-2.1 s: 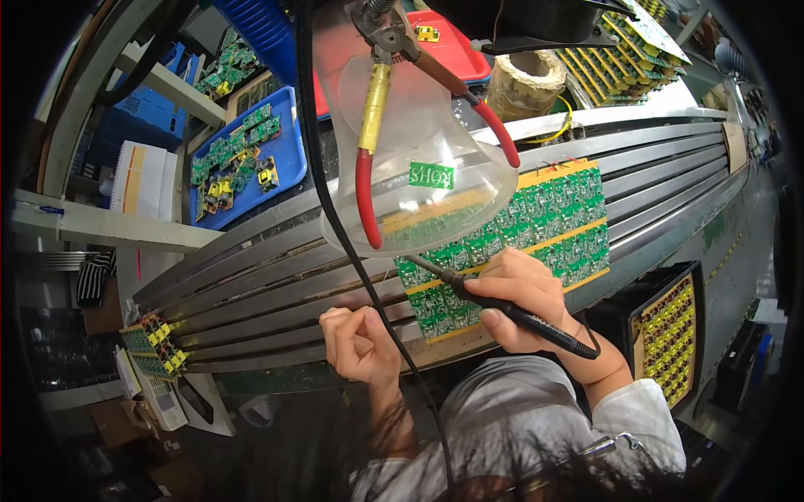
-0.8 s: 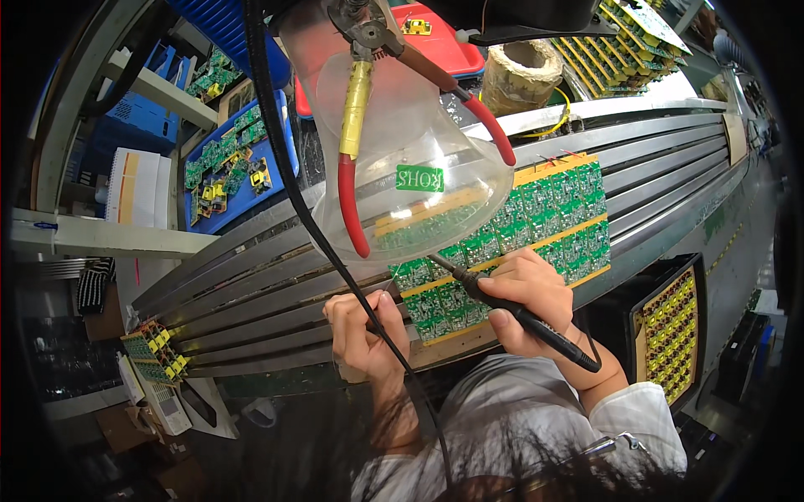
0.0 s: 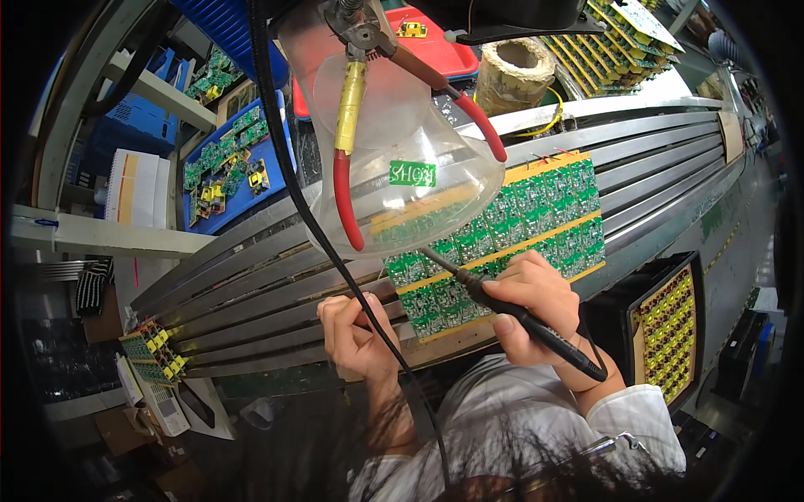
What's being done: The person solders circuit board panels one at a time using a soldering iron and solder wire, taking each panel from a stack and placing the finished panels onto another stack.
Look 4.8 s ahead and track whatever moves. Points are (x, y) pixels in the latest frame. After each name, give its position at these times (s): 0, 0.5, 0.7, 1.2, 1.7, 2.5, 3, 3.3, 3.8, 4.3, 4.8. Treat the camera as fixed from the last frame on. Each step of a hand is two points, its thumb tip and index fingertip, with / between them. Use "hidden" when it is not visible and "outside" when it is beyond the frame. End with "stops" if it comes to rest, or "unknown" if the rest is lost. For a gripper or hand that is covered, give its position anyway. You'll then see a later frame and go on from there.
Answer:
black soldering iron: (513, 310) (524, 319) (523, 334) (525, 339) (516, 345) (536, 344) (530, 345) (517, 348) (521, 351) (511, 362) (543, 338)
thin solder wire: (379, 276) (394, 312) (400, 323) (412, 332) (418, 312) (412, 338) (417, 330) (418, 320) (409, 344) (412, 348) (409, 336)
left hand: (366, 299)/(368, 300) (382, 328)/(382, 331) (387, 337)/(388, 339) (398, 345)/(398, 347) (402, 338)/(402, 339) (400, 352)/(400, 352) (410, 346)/(409, 350) (406, 341)/(405, 341) (396, 354)/(395, 357) (399, 360)/(398, 361) (399, 352)/(400, 354)
right hand: (488, 316)/(481, 289) (514, 330)/(504, 311) (511, 344)/(502, 325) (513, 350)/(504, 333) (498, 353)/(492, 335) (524, 359)/(516, 338) (520, 356)/(511, 337) (500, 356)/(493, 340) (509, 364)/(501, 349) (499, 371)/(488, 359) (540, 355)/(530, 336)

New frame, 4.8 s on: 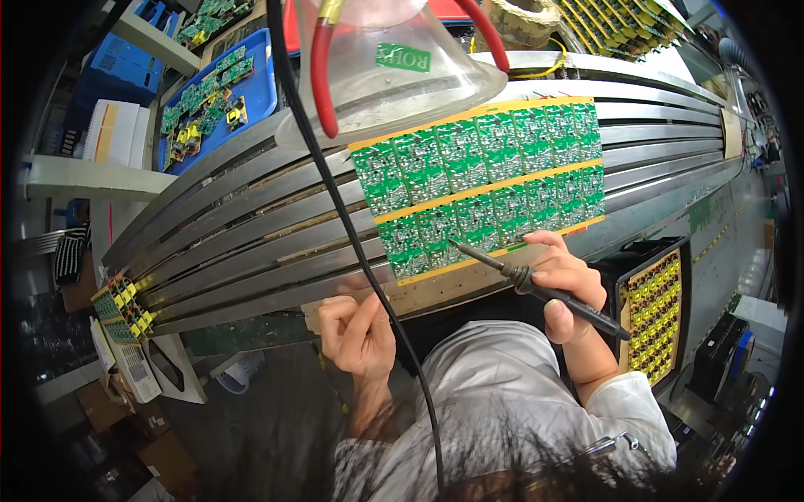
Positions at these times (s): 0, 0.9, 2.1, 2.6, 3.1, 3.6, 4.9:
black soldering iron: (540, 289) (562, 273) (564, 265) (572, 273) (568, 275) (597, 272) (566, 299)
thin solder wire: (387, 282) (425, 254) (420, 254) (445, 255) (441, 245) (447, 279) (428, 278)
left hand: (374, 301)/(375, 302) (408, 272)/(410, 271) (404, 274)/(405, 271) (428, 269)/(432, 266) (422, 262)/(430, 259) (433, 288)/(437, 288) (413, 293)/(412, 293)
right hand: (536, 308)/(525, 285) (553, 287)/(543, 265) (550, 280)/(547, 256) (560, 285)/(553, 262) (550, 286)/(545, 261) (595, 281)/(588, 250) (562, 311)/(552, 286)

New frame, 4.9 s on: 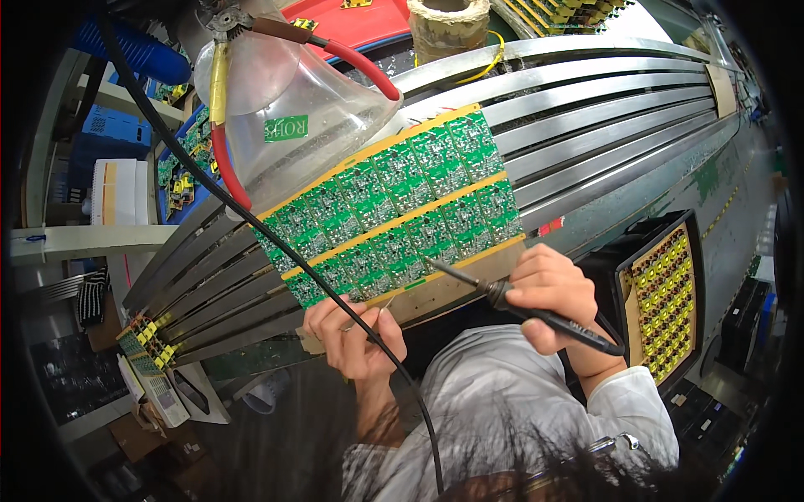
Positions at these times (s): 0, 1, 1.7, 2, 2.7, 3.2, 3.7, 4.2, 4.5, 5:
black soldering iron: (524, 309) (515, 313) (498, 296) (490, 296) (559, 63) (581, 214) (547, 275) (537, 282) (529, 277) (490, 286)
thin solder wire: (394, 297) (401, 296) (385, 262) (390, 256) (377, 288) (400, 274) (412, 259) (423, 294) (429, 293) (411, 298)
green circuit board panel with yellow strips: (391, 223) (391, 223) (391, 223) (391, 223) (391, 223) (391, 223) (391, 222) (393, 221) (391, 222) (337, 249)
left hand: (383, 312)/(380, 313) (384, 316)/(384, 317) (374, 281)/(372, 282) (372, 279)/(374, 278) (359, 310)/(362, 304) (392, 292)/(390, 290) (392, 282)/(393, 282) (403, 309)/(404, 310) (403, 312)/(402, 314) (391, 317)/(389, 316)
right hand: (521, 322)/(508, 297) (502, 329)/(494, 307) (481, 306)/(471, 280) (471, 306)/(459, 278) (540, 70)/(531, 36) (574, 229)/(561, 188) (542, 289)/(525, 263) (534, 295)/(516, 272) (529, 295)/(510, 272) (503, 302)/(476, 280)

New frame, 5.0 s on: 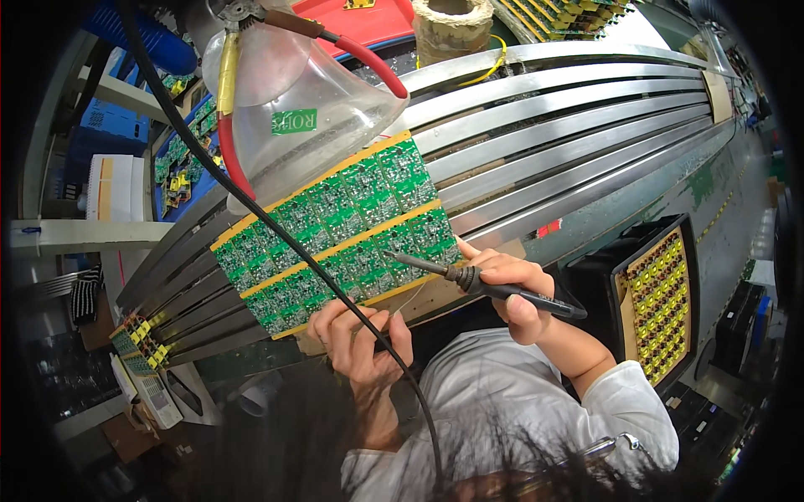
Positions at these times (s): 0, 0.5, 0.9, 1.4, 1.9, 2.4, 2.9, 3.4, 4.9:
black soldering iron: (490, 286) (529, 282) (533, 278) (546, 274) (534, 282) (540, 292) (518, 294) (514, 310) (519, 323)
thin solder wire: (410, 299) (401, 286) (410, 272) (415, 262) (419, 256) (396, 255) (408, 251) (384, 263) (412, 297)
left hand: (389, 317)/(388, 316) (383, 304)/(383, 305) (394, 290)/(390, 292) (400, 280)/(396, 279) (399, 275)/(397, 277) (374, 286)/(369, 285) (387, 272)/(386, 267) (361, 292)/(356, 289) (390, 316)/(389, 316)
right hand: (502, 302)/(477, 280) (536, 300)/(515, 271) (538, 295)/(519, 266) (541, 288)/(526, 262) (519, 291)/(510, 267) (525, 302)/(519, 273) (499, 300)/(492, 267) (493, 312)/(487, 279) (503, 330)/(498, 312)

